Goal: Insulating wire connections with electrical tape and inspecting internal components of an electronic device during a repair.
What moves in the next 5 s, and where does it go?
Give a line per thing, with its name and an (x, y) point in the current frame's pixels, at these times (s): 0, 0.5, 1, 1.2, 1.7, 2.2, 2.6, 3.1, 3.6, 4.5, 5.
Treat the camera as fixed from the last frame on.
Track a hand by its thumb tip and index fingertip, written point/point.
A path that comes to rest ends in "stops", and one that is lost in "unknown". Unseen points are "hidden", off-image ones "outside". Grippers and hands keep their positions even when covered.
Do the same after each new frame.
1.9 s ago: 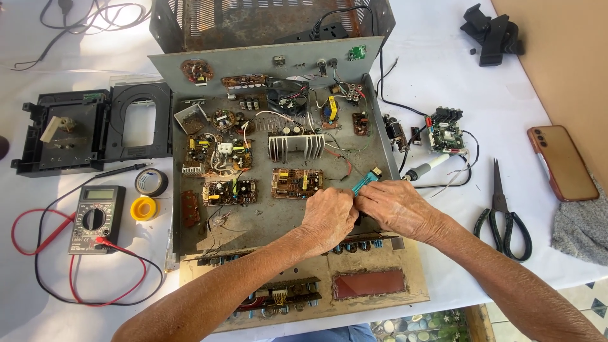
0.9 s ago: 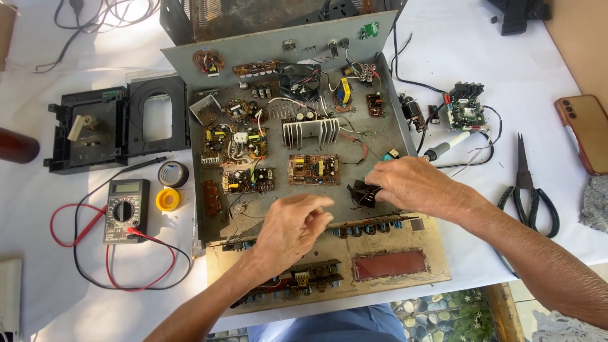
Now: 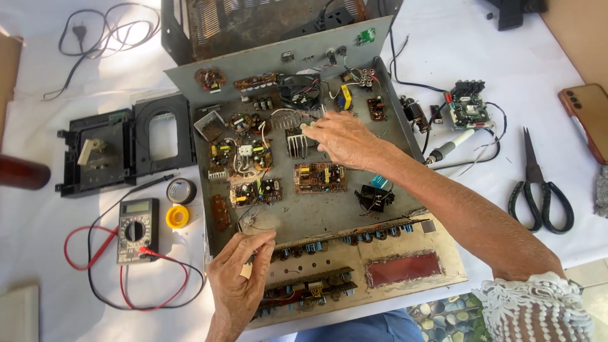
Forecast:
thin white wire: (322, 110) (326, 112) (350, 116) (349, 122) (333, 117) (326, 112) (326, 107) hidden hidden hidden hidden
left hand: (271, 243)/(273, 233) (259, 238)/(259, 229) (250, 245)/(248, 235) (250, 245)/(247, 236) (254, 247)/(254, 235) (253, 246)/(253, 235) (257, 241)/(256, 232) (255, 245)/(251, 232) (242, 251)/(239, 242) (237, 246)/(236, 235) (262, 236)/(254, 212)
right hand: (321, 145)/(309, 132) (327, 91)/(339, 103) (333, 101)/(340, 107) (330, 109)/(337, 110) (308, 97)/(304, 76) (312, 81)/(305, 83) (318, 90)/(312, 70) (315, 110)/(320, 111) (312, 114)/(313, 115) (308, 113)/(307, 117) (291, 137)/(296, 128)

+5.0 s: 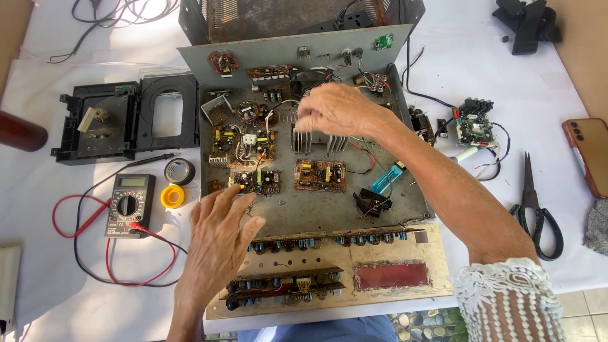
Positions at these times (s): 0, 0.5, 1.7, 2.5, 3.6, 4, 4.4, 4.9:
thin white wire: hidden (333, 105) (337, 117) (335, 118) (331, 104) stops
left hand: (258, 222)/(253, 198) (268, 211)/(253, 198) (269, 215)/(258, 205) (267, 216)/(259, 204) (302, 179)/(312, 173) stops
right hand: (299, 129)/(304, 121) (318, 136)/(313, 132) (329, 186)/(326, 175) (329, 185)/(323, 174) (329, 143)/(324, 122) (320, 142)/(326, 126) stops

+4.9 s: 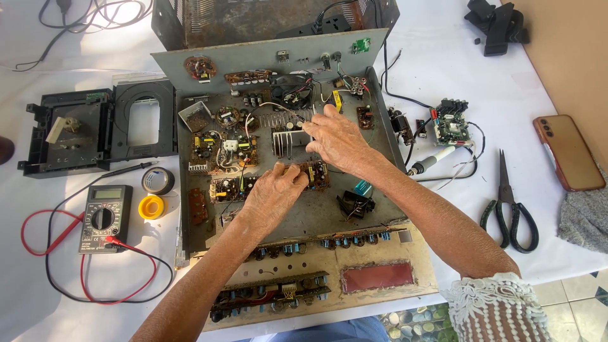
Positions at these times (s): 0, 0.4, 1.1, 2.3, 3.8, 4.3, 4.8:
blue lighter: (364, 187) (364, 187) (376, 180) (492, 139) hidden hidden hidden
black plastic terminal block: (355, 205) (355, 205) (361, 205) (349, 207) (299, 209) (293, 214) (303, 218)
left hand: (287, 184)/(300, 179) (287, 186)/(299, 178) (330, 207)/(342, 200) (325, 207)/(334, 206) (285, 212)/(286, 213) (277, 217)/(275, 218) (292, 199)/(291, 201)
right hand: (305, 150)/(311, 134) (306, 150)/(308, 130) (383, 180)/(381, 172) (469, 153)/(478, 137) (428, 192)/(423, 187) (422, 164)/(414, 161) (365, 146)/(368, 143)

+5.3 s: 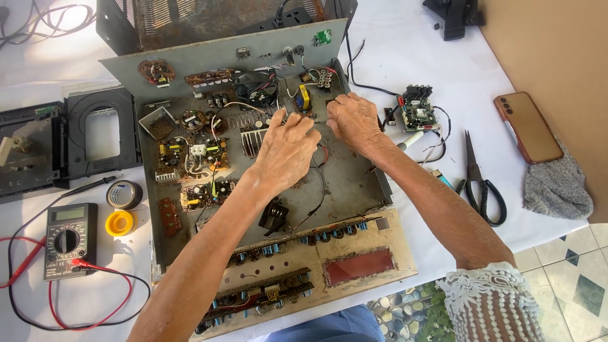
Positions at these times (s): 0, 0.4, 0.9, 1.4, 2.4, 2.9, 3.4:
green circuit board with cables: (417, 108) (417, 108) (417, 108) (417, 108) (443, 103) (351, 139) (333, 134)
left hand: (311, 147)/(311, 142) (301, 137)/(304, 131) (293, 144)/(294, 141) (289, 181)/(294, 177) (296, 213)/(299, 203) (338, 206)/(339, 185) (323, 189)/(321, 188)
right hand: (331, 123)/(335, 121) (333, 134)/(336, 133) (320, 155)/(326, 159) (417, 85)/(427, 69) (440, 85)/(448, 71) (345, 117)/(353, 102) (330, 115)/(338, 105)

